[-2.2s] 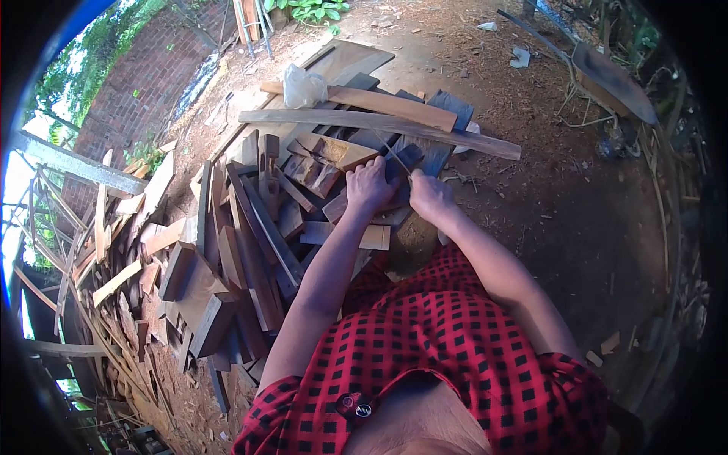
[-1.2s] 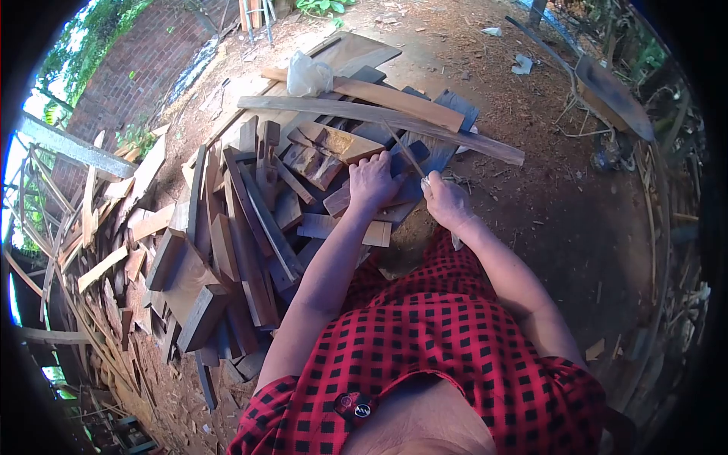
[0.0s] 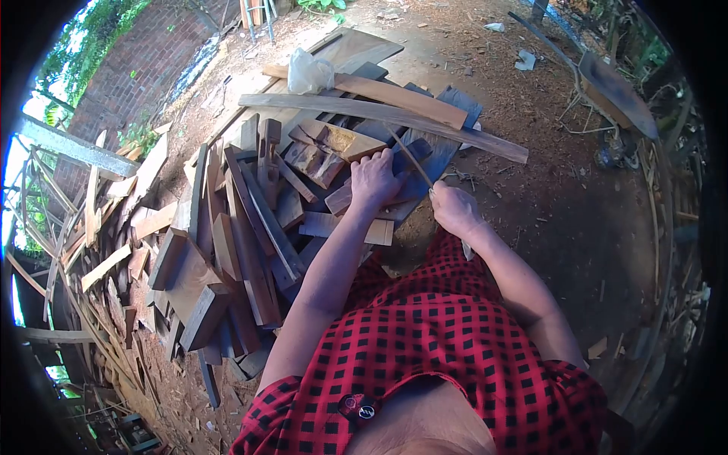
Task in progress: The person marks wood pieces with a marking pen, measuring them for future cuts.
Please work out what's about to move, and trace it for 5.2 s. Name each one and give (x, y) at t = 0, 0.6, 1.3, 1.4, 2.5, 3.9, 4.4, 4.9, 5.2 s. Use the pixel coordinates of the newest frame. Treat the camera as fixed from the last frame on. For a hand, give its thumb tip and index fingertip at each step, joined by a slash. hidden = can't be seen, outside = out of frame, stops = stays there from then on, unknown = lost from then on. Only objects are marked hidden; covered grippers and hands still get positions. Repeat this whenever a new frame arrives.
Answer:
long metal file with cloth-wrapped handle: (423, 174) (419, 169) (419, 169) (420, 170) (423, 174) (383, 128) (407, 108) (416, 142) (412, 147)
right hand: (434, 196)/(439, 196) (430, 189)/(434, 189) (429, 190)/(434, 190) (429, 190)/(434, 191) (429, 187)/(434, 191) (401, 124)/(400, 124) (406, 131)/(399, 130) (418, 153)/(417, 151) (412, 158)/(410, 157)

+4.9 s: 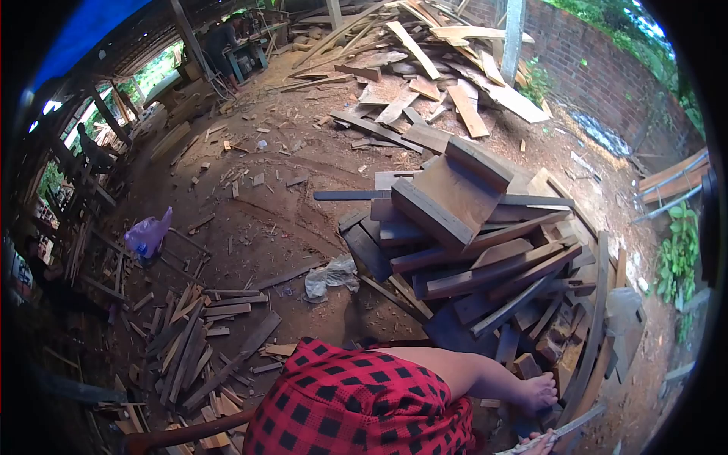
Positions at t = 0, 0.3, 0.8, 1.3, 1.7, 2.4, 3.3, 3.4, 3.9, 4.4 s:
long metal file with cloth-wrapped handle: (561, 431) (560, 431) (554, 434) (524, 454) outside (535, 428) (531, 432) (535, 428) (533, 428) (538, 432)
right hand: (554, 434)/(553, 431) (553, 433)/(552, 428) (543, 437)/(542, 432) outside/(520, 453) outside (522, 433)/(520, 439) (516, 439)/(515, 443) (519, 437)/(518, 440) stops

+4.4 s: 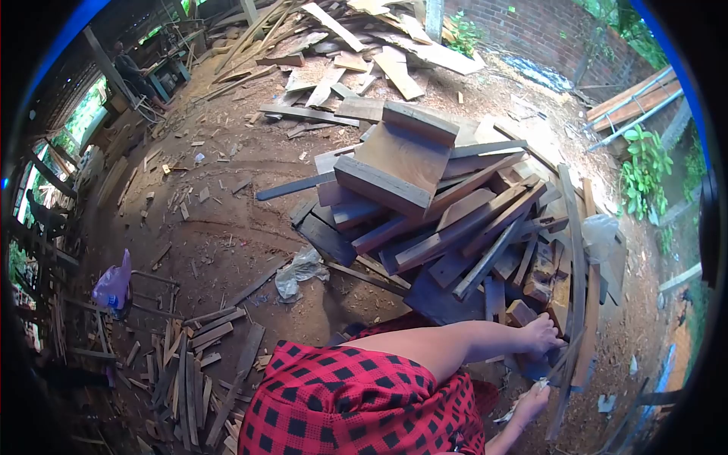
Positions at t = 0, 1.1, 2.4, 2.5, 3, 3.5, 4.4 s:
long metal file with cloth-wrapped handle: (552, 373) (552, 379) (550, 371) (549, 370) (553, 375) (572, 337) (570, 331)
left hand: (542, 361)/(556, 344) (549, 346)/(545, 343) (547, 344)/(545, 341) (547, 344)/(544, 341) (549, 344)/(545, 342) (554, 346)/(557, 336) (427, 344)/(430, 334)
right hand: (539, 384)/(535, 386) (541, 386)/(536, 391) (540, 376)/(535, 379) (539, 375)/(536, 379) (541, 370)/(540, 372) (562, 340)/(558, 343) (559, 331)/(566, 335)

